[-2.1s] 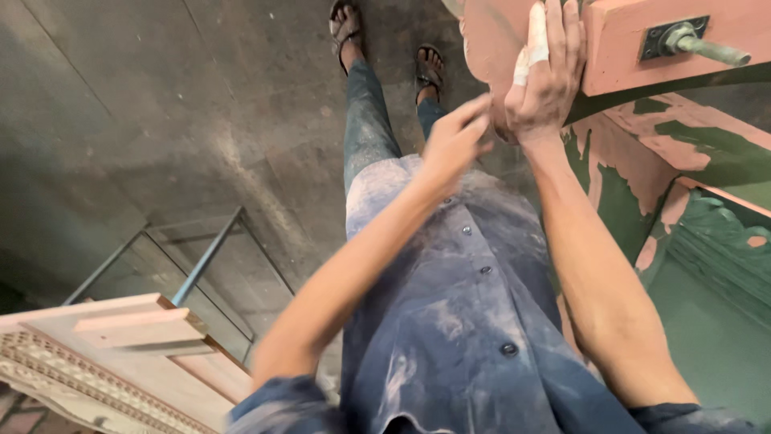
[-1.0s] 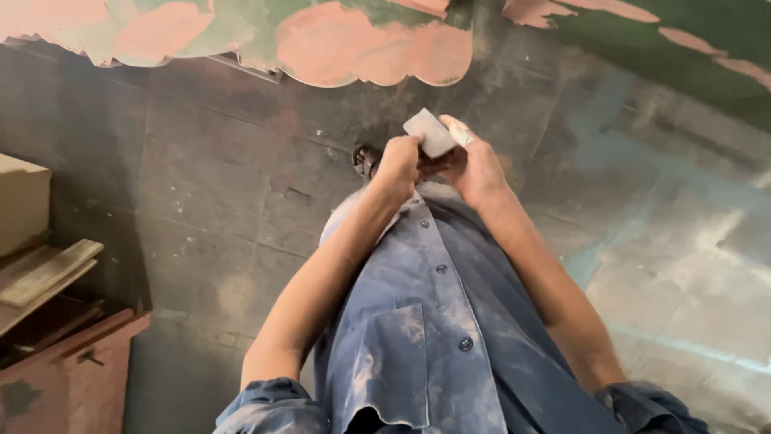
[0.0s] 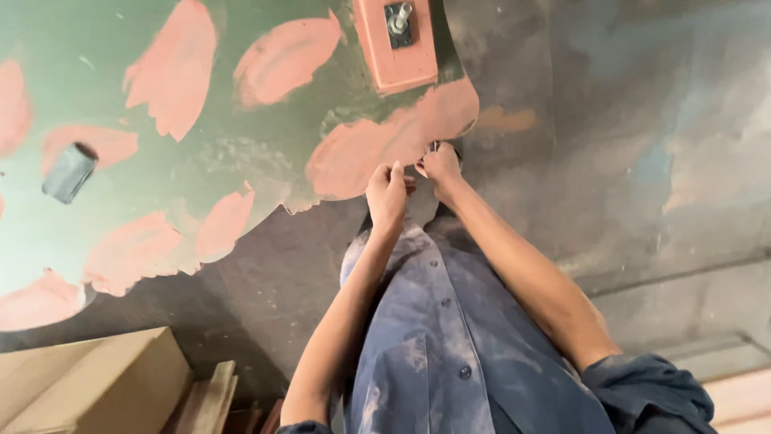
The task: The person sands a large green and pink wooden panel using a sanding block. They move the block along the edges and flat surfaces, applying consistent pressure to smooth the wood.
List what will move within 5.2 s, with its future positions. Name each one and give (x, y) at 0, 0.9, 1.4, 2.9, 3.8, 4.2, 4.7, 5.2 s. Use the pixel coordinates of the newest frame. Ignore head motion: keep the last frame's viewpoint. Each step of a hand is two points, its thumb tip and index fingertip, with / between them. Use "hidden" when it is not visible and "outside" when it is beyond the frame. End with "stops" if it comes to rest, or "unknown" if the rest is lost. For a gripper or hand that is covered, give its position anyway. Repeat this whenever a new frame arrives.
small grey folded sandpaper pad: (432, 148) (436, 145) (458, 167) (440, 158) (472, 114) (465, 104) (503, 145) (506, 118)
left hand: (397, 159)/(406, 171) (397, 155)/(402, 168) (381, 149)/(392, 163) (408, 142)/(409, 151) (434, 157)/(429, 123) (436, 154)/(439, 109) (439, 132)/(449, 96) (442, 130)/(457, 97)
right hand: (423, 147)/(417, 142) (424, 143)/(414, 135) (466, 163)/(459, 154) (458, 152)/(438, 136) (474, 117)/(468, 112) (461, 97)/(454, 92) (518, 132)/(498, 144) (514, 110)/(497, 109)

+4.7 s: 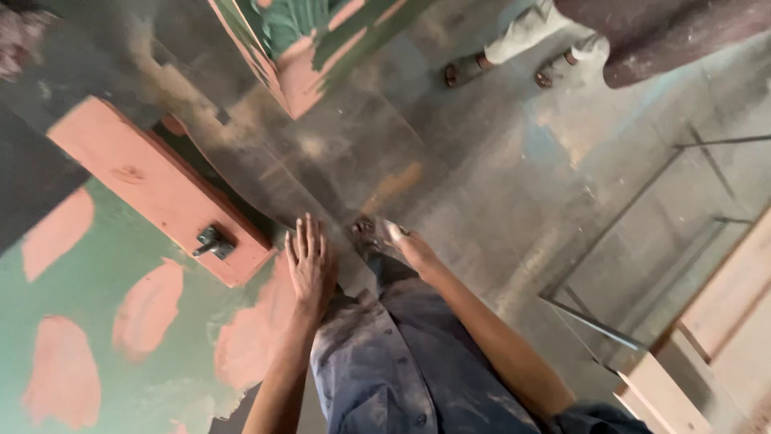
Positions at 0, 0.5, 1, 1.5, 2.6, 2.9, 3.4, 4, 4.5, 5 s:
small grey folded sandpaper pad: (385, 231) (374, 211) (351, 224) (368, 224) (315, 165) (316, 173) (336, 177) hidden hidden hidden
left hand: (330, 253)/(319, 225) (332, 250)/(325, 221) (323, 250)/(305, 224) (330, 241)/(327, 211) (287, 185)/(248, 156) (281, 182)/(247, 154) (296, 188)/(266, 156) (361, 172)/(349, 133) (403, 171)/(397, 133) (399, 159)/(399, 118)
right hand: (387, 220)/(385, 230) (373, 206)/(366, 206) (350, 220)/(348, 217) (362, 219)/(357, 218) (290, 169)/(286, 140) (294, 177)/(291, 149) (324, 178)/(327, 154) (401, 157)/(408, 136) outside (422, 178)/(427, 165)

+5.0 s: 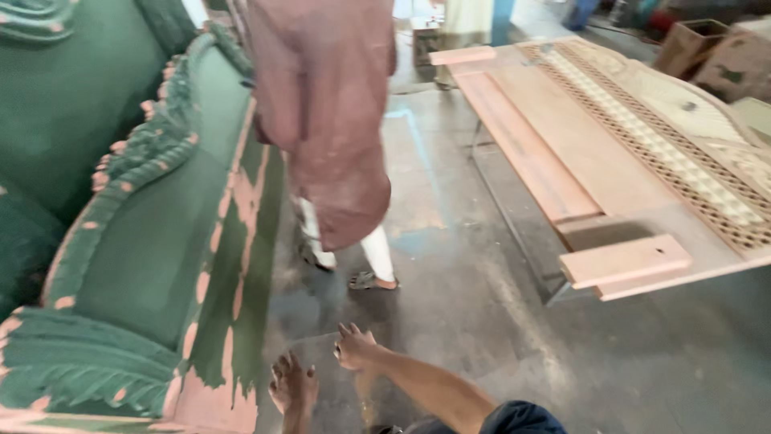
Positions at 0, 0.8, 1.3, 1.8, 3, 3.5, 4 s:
left hand: (313, 364)/(286, 344) (346, 369)/(322, 344) (347, 411)/(320, 390) (352, 422)/(324, 409) outside outside outside
right hand: (332, 356)/(331, 345) (361, 374)/(363, 364) (366, 414)/(369, 407) (357, 414)/(359, 406) outside outside outside

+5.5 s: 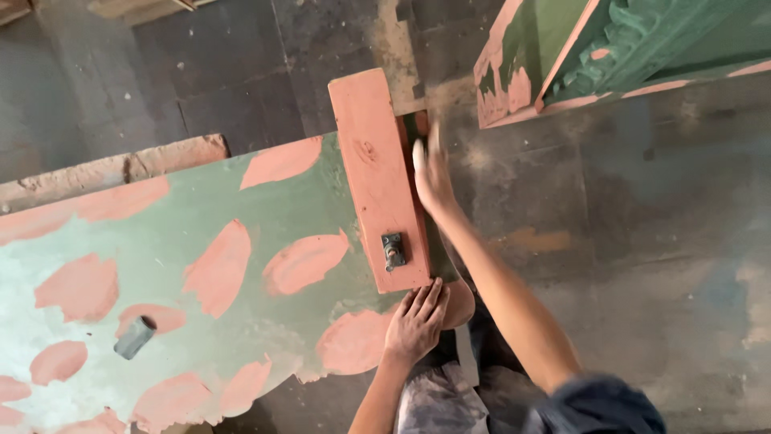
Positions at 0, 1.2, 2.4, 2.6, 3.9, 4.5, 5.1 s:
small grey folded sandpaper pad: (425, 142) hidden (430, 143) (424, 103) (430, 250) (421, 214) (435, 283)
left hand: (438, 320)/(445, 288) (461, 172)/(449, 147) (399, 129)/(395, 90) (397, 127)/(393, 87) (386, 125)/(385, 88) (388, 126)/(388, 88) (391, 128)/(390, 88)
right hand: (416, 135)/(434, 108) (430, 161)/(437, 130) (423, 144)/(435, 112) (418, 122)/(430, 89) (421, 260)/(431, 228) (415, 216)/(426, 190) (432, 280)/(439, 283)

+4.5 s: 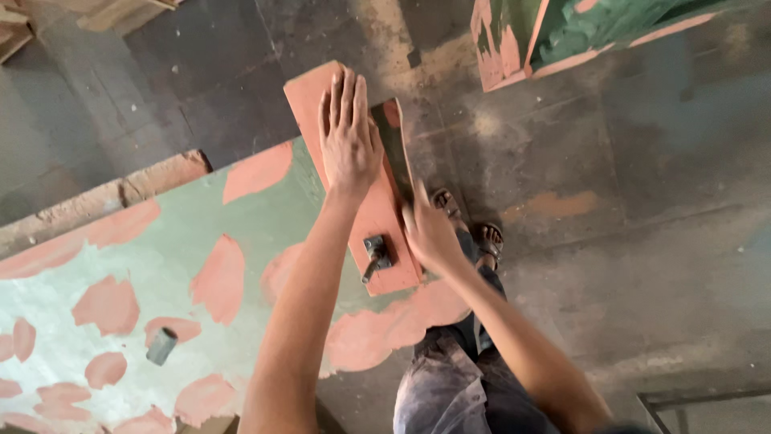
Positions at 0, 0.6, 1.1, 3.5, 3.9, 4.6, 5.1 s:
small grey folded sandpaper pad: (416, 203) (442, 268) (452, 266) (442, 273) (439, 265) (436, 279) (425, 259)
right hand: (408, 207)/(419, 177) (438, 265)/(446, 268) (444, 265)/(449, 238) (444, 292)/(442, 260) (445, 283)/(443, 253) (430, 296)/(435, 264) (421, 279)/(428, 246)

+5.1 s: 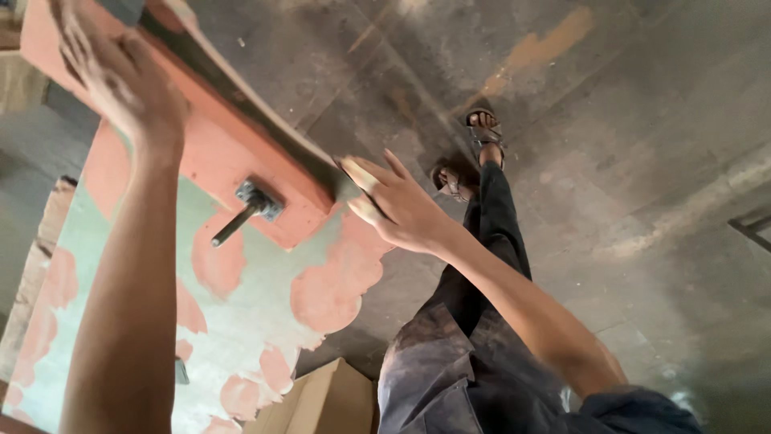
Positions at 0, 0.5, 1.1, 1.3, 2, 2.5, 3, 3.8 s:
small grey folded sandpaper pad: (355, 182) hidden hidden hidden (173, 2) (253, 89) (317, 158) (363, 180)
left hand: (115, 34)/outside (139, 31)/(128, 15) (140, 43)/outside (142, 43)/outside (159, 44)/outside (157, 50)/outside (157, 54)/(105, 7) (125, 57)/(82, 7)
right hand: (359, 207)/(355, 166) (324, 176)/(332, 143) (238, 121)/(243, 67) (189, 67)/(186, 1) (183, 32)/outside (235, 58)/(235, 12) (312, 177)/(311, 129) (372, 195)/(367, 167)

